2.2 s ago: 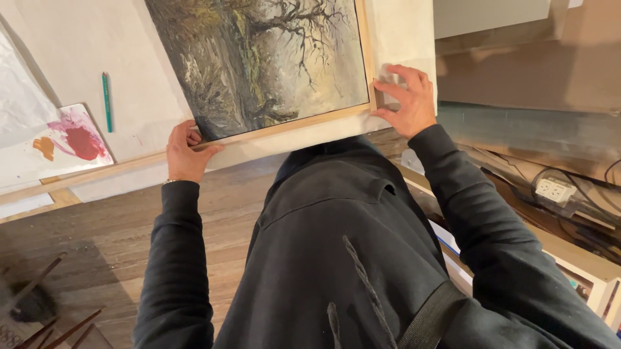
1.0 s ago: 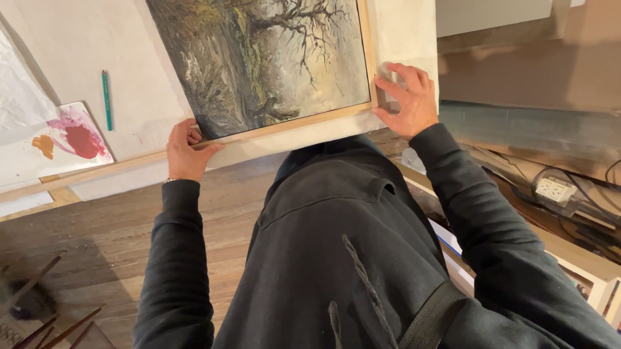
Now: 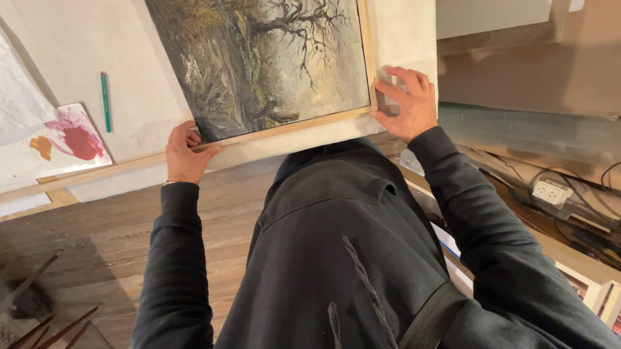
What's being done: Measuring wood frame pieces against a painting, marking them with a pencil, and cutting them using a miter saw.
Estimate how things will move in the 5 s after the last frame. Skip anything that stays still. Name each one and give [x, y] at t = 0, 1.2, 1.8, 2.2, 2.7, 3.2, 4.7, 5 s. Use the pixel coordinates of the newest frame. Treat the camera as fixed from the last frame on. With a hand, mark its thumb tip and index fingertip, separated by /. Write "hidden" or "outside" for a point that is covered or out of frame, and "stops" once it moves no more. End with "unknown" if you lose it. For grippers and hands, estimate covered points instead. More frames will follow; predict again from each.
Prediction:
long pale wood molding: [160, 158] [159, 157] [160, 156] [160, 158] [161, 156] [162, 157] [174, 166] [174, 166]
left hand: [219, 149]/[197, 127] [220, 149]/[197, 126] [221, 150]/[192, 115] [219, 150]/[192, 115] [220, 150]/[193, 115] [221, 150]/[193, 115] [207, 122]/[181, 98] [306, 3]/outside
right hand: [376, 115]/[378, 87] [375, 115]/[377, 86] [376, 115]/[377, 86] [375, 115]/[377, 86] [376, 115]/[377, 85] [376, 115]/[377, 84] [369, 106]/[377, 82] [372, 97]/[376, 74]

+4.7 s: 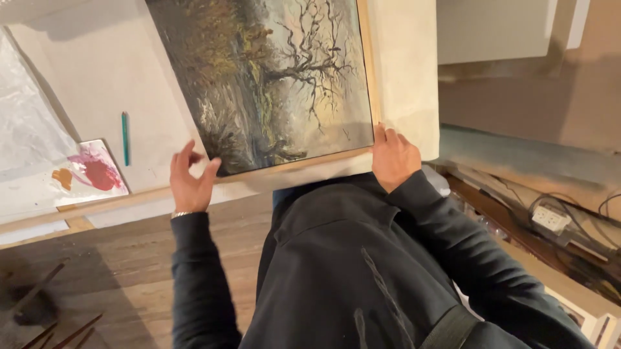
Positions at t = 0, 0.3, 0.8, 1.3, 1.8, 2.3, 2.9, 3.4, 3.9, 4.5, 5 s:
teal pencil: [126, 139] [126, 139] [126, 139] [126, 139] [126, 139] [133, 136] [141, 132] outside outside outside outside
pale wood frame strip: [370, 53] [370, 53] [364, 19] [368, 24] [365, 26] [363, 16] stops
left hand: [220, 161]/[196, 140] [314, 63]/[311, 27] outside outside outside [119, 69]/[98, 61] [134, 134]/[128, 131] outside outside outside outside
right hand: [372, 148]/[380, 127] [375, 142]/[378, 121] [372, 137]/[378, 116] [374, 139]/[382, 122] [374, 147]/[380, 123] [373, 142]/[376, 127] [373, 144]/[382, 125] [370, 137]/[375, 118] [368, 133]/[375, 113] [371, 136]/[375, 116] [374, 140]/[378, 119]

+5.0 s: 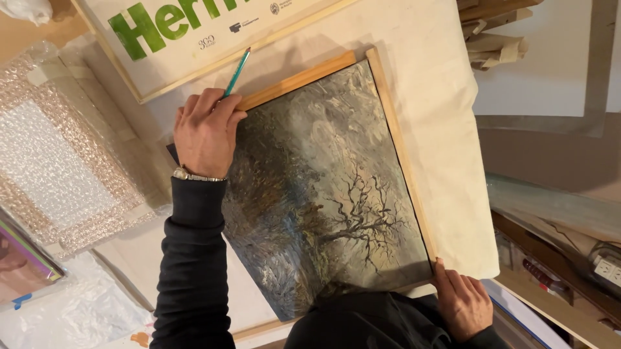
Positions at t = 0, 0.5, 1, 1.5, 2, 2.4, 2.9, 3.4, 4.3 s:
teal pencil: [236, 76] [242, 73] [245, 70] [246, 63] [432, 121] [421, 115] [419, 112] [419, 110] hidden
short orange wood block: [278, 89] [288, 86] [291, 83] stops
left hand: [242, 116]/[236, 100] [249, 113]/[242, 98] [251, 112]/[245, 95] [259, 104]/[248, 90] [401, 143]/[398, 128] [397, 133]/[388, 123] [400, 129]/[388, 124] [400, 130]/[385, 125] [389, 133]/[379, 127]
right hand: [438, 281]/[438, 259] [440, 282]/[439, 261] [440, 283]/[439, 261] [439, 281]/[439, 261] [440, 281]/[439, 259] [440, 281]/[438, 259] [442, 283]/[438, 259] [438, 283]/[439, 259] [536, 72]/[530, 78]

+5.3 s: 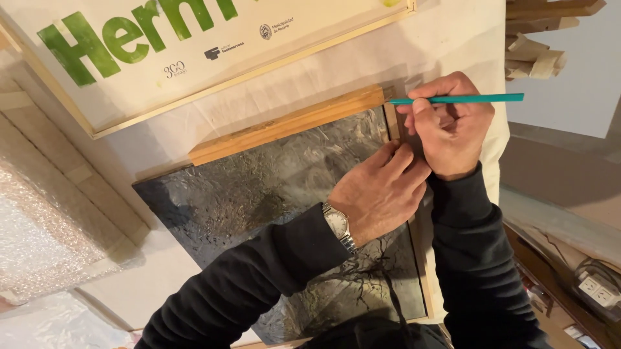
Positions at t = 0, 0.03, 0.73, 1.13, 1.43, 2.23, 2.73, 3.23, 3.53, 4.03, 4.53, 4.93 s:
teal pencil: [456, 99] [455, 99] [454, 98] [453, 98] [452, 98] [452, 97] [451, 93] [476, 73] [447, 131] [430, 124] stops
pale wood frame strip: [415, 218] [415, 218] [414, 220] [415, 220] [414, 220] [414, 222] [416, 222] [416, 222] [416, 230] [422, 297] [399, 130] [399, 130]
left hand: [411, 194]/[407, 177] [411, 194]/[408, 176] [412, 193]/[409, 176] [412, 194]/[408, 178] [411, 193]/[409, 177] [410, 194]/[407, 180] [410, 193]/[406, 179] [411, 191]/[400, 186] [409, 192]/[400, 186] [406, 251]/[415, 237] outside outside
right hand: [419, 98]/[419, 97] [419, 98]/[419, 97] [417, 96]/[417, 97] [418, 97]/[418, 97] [418, 97]/[418, 95] [417, 98]/[417, 98] [417, 94]/[417, 94] [458, 83]/[443, 104] [451, 155]/[467, 157] [416, 279]/[431, 270] [419, 256]/[435, 246] [439, 279]/[449, 263]

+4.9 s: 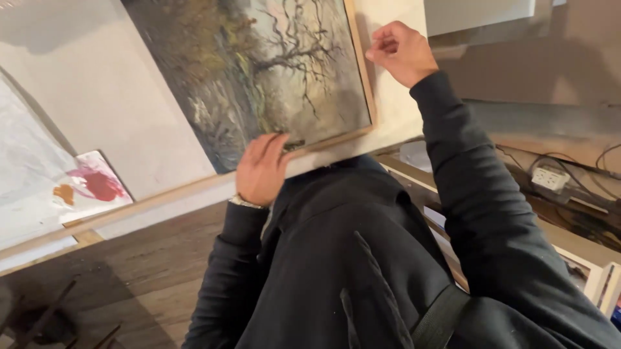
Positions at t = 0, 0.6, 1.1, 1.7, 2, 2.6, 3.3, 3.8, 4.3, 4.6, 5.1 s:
pale wood frame strip: [360, 48] [360, 48] [360, 48] [360, 48] [360, 48] [360, 48] [360, 48] [365, 59] [366, 89] [366, 87] [362, 61]
long pale wood molding: [170, 195] [181, 200] [177, 200] [176, 196] [175, 196] [171, 194] [186, 188] stops
left hand: [290, 153]/[285, 134] [230, 187]/[201, 173] [224, 183]/[214, 173] [226, 182]/[217, 175] [225, 180]/[215, 174] [225, 179]/[213, 176] [173, 108]/[158, 98] [157, 49]/[147, 44] [158, 49]/[150, 47] [158, 52]/[150, 49] [157, 57]/[142, 46]
right hand: [372, 54]/[381, 40] [378, 129]/[381, 111] [377, 131]/[380, 114] [377, 131]/[380, 116] [377, 132]/[380, 116] [376, 130]/[381, 116] [371, 67]/[378, 50] [351, 35]/[356, 5] [347, 37]/[352, 5] [348, 34]/[350, 6] [353, 24]/[365, 20]

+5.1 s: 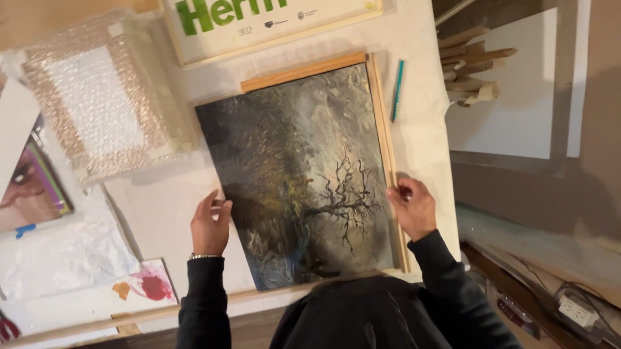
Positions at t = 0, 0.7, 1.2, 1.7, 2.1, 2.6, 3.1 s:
pale wood frame strip: [388, 165] [326, 206] [269, 242] outside outside outside outside
left hand: [228, 202]/[218, 191] [257, 344]/[251, 323] outside outside outside outside outside
right hand: [391, 188]/[401, 183] [382, 306]/[380, 299] [296, 329]/[311, 319] outside outside outside outside

